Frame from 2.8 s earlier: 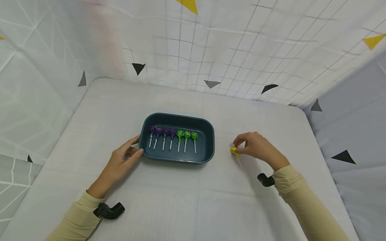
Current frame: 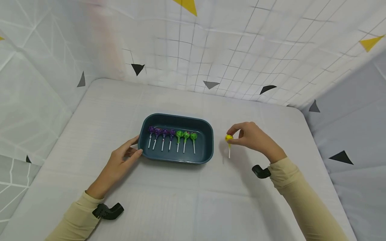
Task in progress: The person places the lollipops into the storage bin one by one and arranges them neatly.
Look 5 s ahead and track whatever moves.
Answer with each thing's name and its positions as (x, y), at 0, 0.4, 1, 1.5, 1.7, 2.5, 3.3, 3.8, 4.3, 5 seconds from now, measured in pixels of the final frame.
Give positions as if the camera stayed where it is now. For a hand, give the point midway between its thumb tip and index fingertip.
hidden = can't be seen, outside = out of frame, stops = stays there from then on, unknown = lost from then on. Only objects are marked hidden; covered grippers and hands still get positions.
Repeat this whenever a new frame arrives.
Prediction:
yellow lollipop: (229, 142) (228, 139) (223, 137) (218, 135) (216, 135) (209, 135) (204, 136) (201, 137) stops
right hand: (232, 140) (230, 137) (226, 135) (220, 134) (218, 134) (211, 133) (206, 134) (204, 135) stops

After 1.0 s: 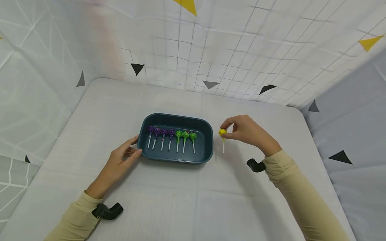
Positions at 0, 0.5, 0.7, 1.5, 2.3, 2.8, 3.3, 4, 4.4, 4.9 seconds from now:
yellow lollipop: (223, 137) (217, 135) (216, 135) (209, 135) (203, 136) (201, 137) stops
right hand: (225, 135) (220, 134) (218, 134) (211, 133) (206, 134) (204, 135) stops

